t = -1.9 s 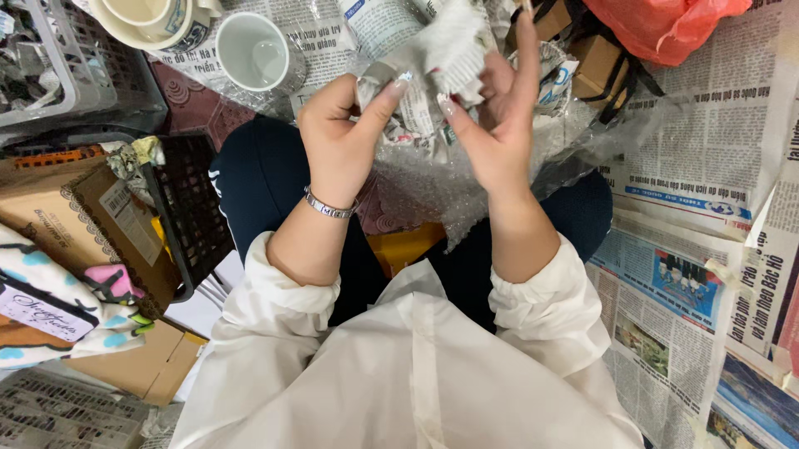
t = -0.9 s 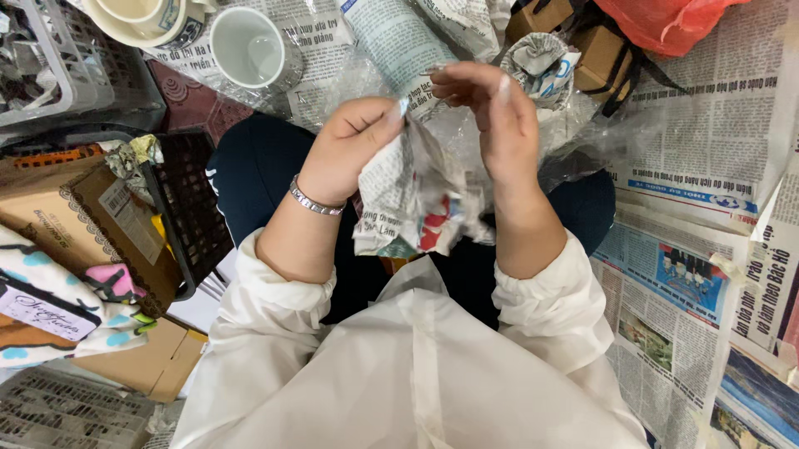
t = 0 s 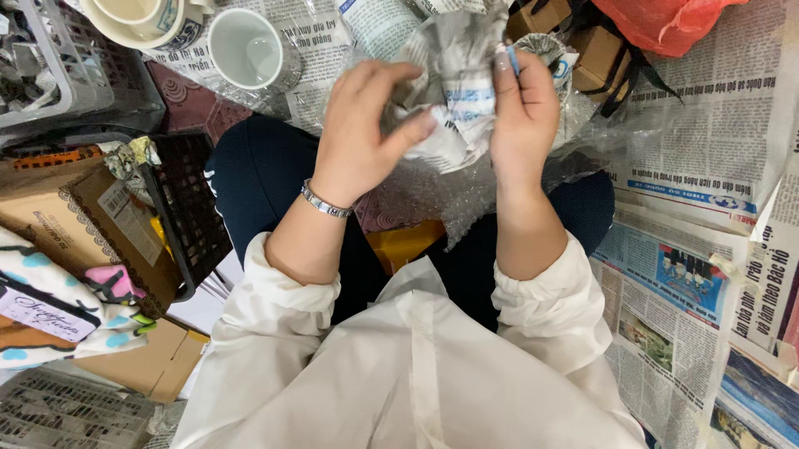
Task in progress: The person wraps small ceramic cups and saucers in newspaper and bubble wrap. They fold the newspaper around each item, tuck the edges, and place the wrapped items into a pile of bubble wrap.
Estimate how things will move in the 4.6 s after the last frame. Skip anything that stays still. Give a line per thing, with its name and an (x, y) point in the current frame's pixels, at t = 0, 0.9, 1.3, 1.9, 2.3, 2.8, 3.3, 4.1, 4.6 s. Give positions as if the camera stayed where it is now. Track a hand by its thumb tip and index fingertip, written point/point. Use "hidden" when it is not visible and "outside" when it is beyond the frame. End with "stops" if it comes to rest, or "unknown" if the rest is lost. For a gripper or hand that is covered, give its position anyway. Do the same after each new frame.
white ceramic cup with black print: (251, 52) (251, 52) (251, 52) (251, 52) (251, 52) (251, 52) (280, 53) (504, 302) (511, 293)
newspaper sheet with red SAIGON masthead: (449, 90) (428, 93) (474, 98) (475, 107) (547, 234) (555, 256) (557, 256) (537, 243) (537, 243)
left hand: (431, 121)/(416, 78) (272, 56)/(296, 43) (351, 94)/(344, 39) (423, 98)/(417, 86) (487, 183)/(498, 180) (341, 106)/(296, 63) (306, 83)/(279, 81) (466, 301)/(463, 290) (482, 298)/(477, 294)
right hand: (503, 65)/(494, 58) (505, 84)/(513, 58) (524, 65)/(530, 45) (528, 100)/(530, 77) (639, 218)/(627, 198) (612, 269)/(612, 254) (608, 268)/(652, 269) (579, 276)/(566, 258) (479, 341)/(489, 316)

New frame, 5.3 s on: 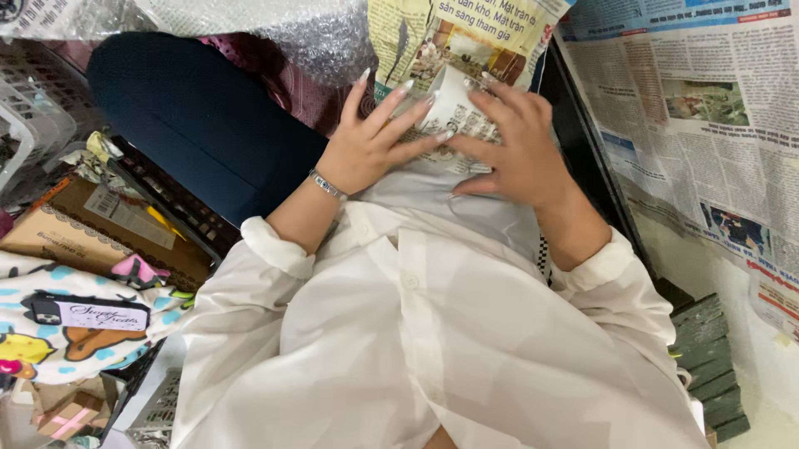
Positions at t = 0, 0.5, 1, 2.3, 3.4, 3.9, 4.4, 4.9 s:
white ceramic cup with black print: (457, 110) (478, 98) hidden hidden hidden hidden hidden hidden
newspaper sheet with red SAIGON masthead: (459, 50) (485, 66) (503, 46) outside (480, 48) outside (375, 36) (351, 51)
left hand: (415, 140)/(443, 131) (435, 129)/(461, 90) (479, 71)/(478, 27) (475, 67)/outside (424, 32)/outside (335, 112)/(350, 90) (416, 177)/(395, 102) (382, 157)/(336, 79)
right hand: (456, 196)/(454, 138) (505, 126)/(491, 87) (477, 157)/(474, 143) (509, 30)/outside (494, 105)/(519, 2) (515, 57)/outside (393, 123)/(432, 39) (398, 139)/(387, 74)

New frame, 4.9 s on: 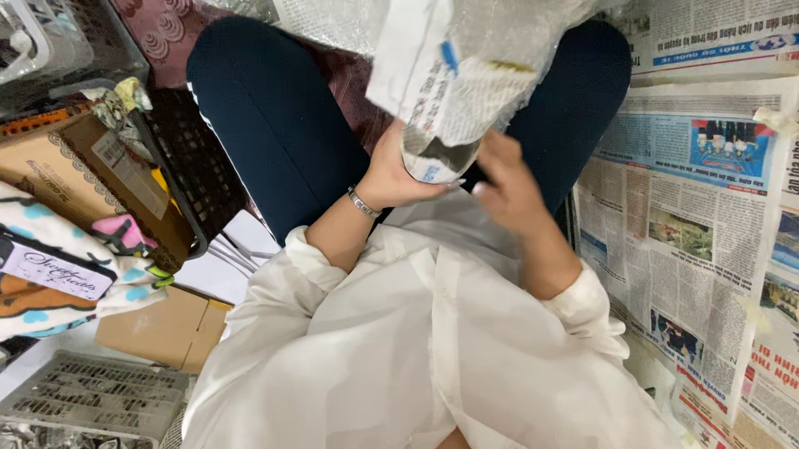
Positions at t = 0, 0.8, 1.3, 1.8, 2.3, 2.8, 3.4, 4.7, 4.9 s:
newspaper sheet with red SAIGON masthead: (443, 94) (448, 138) (443, 142) (442, 141) (447, 141) (443, 149) (446, 145) (466, 152) (510, 169)
left hand: (448, 188)/(433, 112) (453, 182)/(437, 112) (455, 176)/(439, 110) (456, 175)/(442, 113) (453, 171)/(441, 109) (451, 172)/(447, 118) (454, 175)/(447, 115) (455, 179)/(471, 123) (489, 179)/(517, 166)
right hand: (469, 178)/(477, 124) (452, 182)/(473, 160) (448, 164)/(449, 148) (433, 171)/(442, 158) (442, 153)/(464, 113) (449, 151)/(461, 126) (449, 164)/(466, 137) (477, 184)/(519, 130) (489, 215)/(546, 106)

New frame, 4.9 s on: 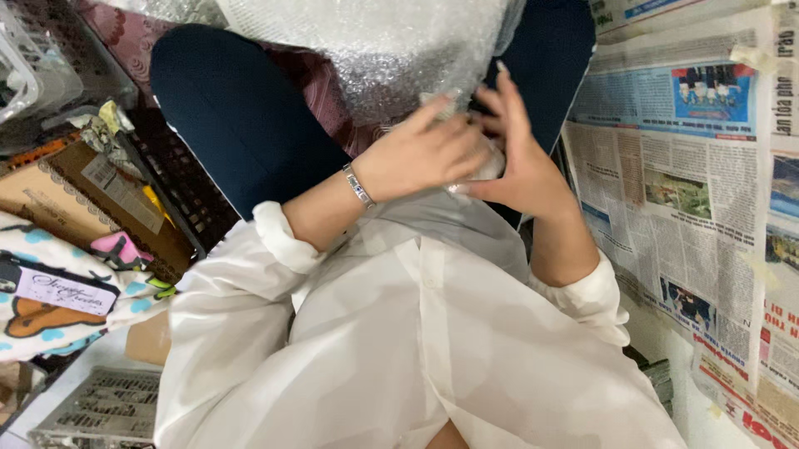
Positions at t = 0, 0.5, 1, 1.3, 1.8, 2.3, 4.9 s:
white ceramic cup with black print: hidden (505, 120) (525, 147) (533, 148) hidden hidden hidden
newspaper sheet with red SAIGON masthead: (474, 147) (496, 118) (504, 155) (514, 155) (526, 158) (516, 136) outside
left hand: (456, 160)/(481, 143) (495, 158)/(545, 190) (494, 200)/(526, 80) (539, 188)/(570, 109) (564, 191)/(587, 122) (542, 134)/(554, 116) outside
right hand: (460, 196)/(503, 77) (476, 188)/(498, 115) (502, 173)/(562, 115) (504, 174)/(556, 115) (528, 131)/(537, 102) (487, 145)/(532, 101) outside

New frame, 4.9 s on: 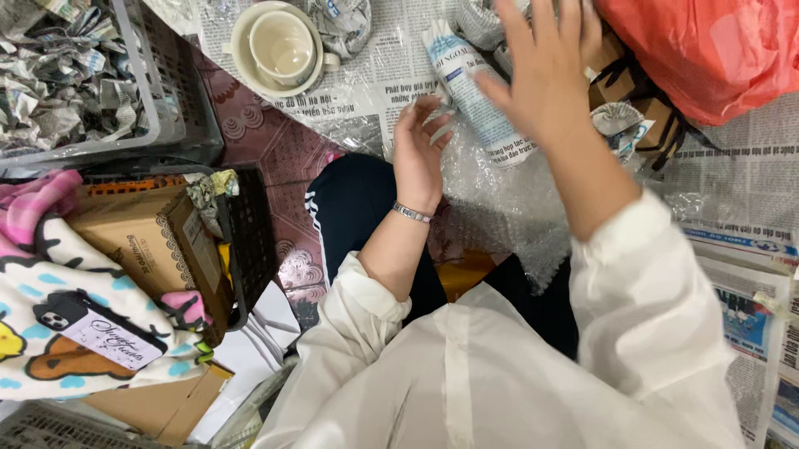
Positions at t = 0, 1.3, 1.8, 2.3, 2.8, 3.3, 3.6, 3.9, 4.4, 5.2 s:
blue and white ceramic cup: hidden hidden hidden (193, 29) (546, 142) (526, 145) (500, 137) (493, 123) (477, 122) hidden
small crumpled newspaper piece: hidden hidden hidden hidden (540, 139) (522, 120) (499, 116) (478, 97) (461, 79) (440, 101)
right hand: (485, 98)/(509, 34) (524, 175)/(521, 161) (523, 174)/(521, 160) (531, 165)/(531, 145) (503, 181)/(574, 99) (508, 155)/(548, 100) (482, 156)/(518, 95) (467, 148)/(511, 105) (466, 150)/(494, 111) (452, 161)/(466, 117)

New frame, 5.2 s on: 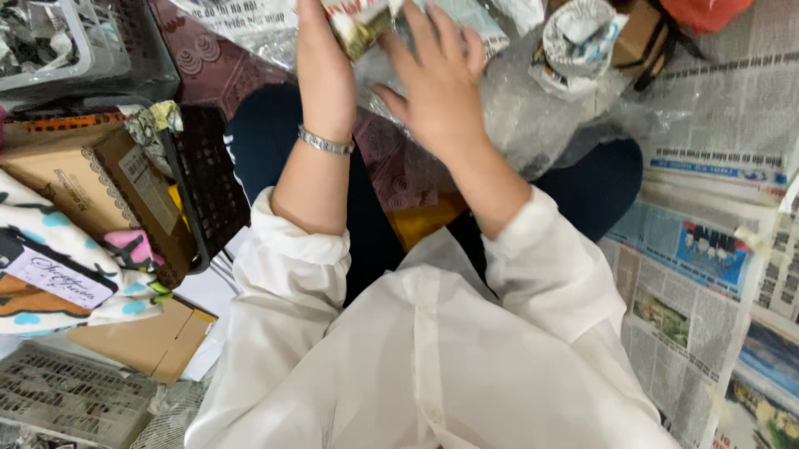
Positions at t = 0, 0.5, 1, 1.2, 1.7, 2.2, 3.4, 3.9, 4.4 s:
small crumpled newspaper piece: (360, 22) (478, 167) (457, 157) (469, 161) (500, 166) (486, 250) (476, 192) (446, 198) (465, 203)
left hand: (321, 12)/outside (467, 174)/(488, 163) (451, 155)/(459, 125) (459, 177)/(472, 136) (421, 293)/(411, 282) (417, 269)/(410, 262) (437, 250)/(450, 184) (440, 182)/(434, 176) (456, 216)/(456, 151)
right hand: (387, 96)/(392, 40) (464, 199)/(466, 175) (472, 184)/(476, 171) (498, 167)/(489, 160) (526, 176)/(517, 160) (500, 234)/(495, 231) (523, 183)/(520, 174) (476, 203)/(480, 189) (471, 210)/(477, 209)

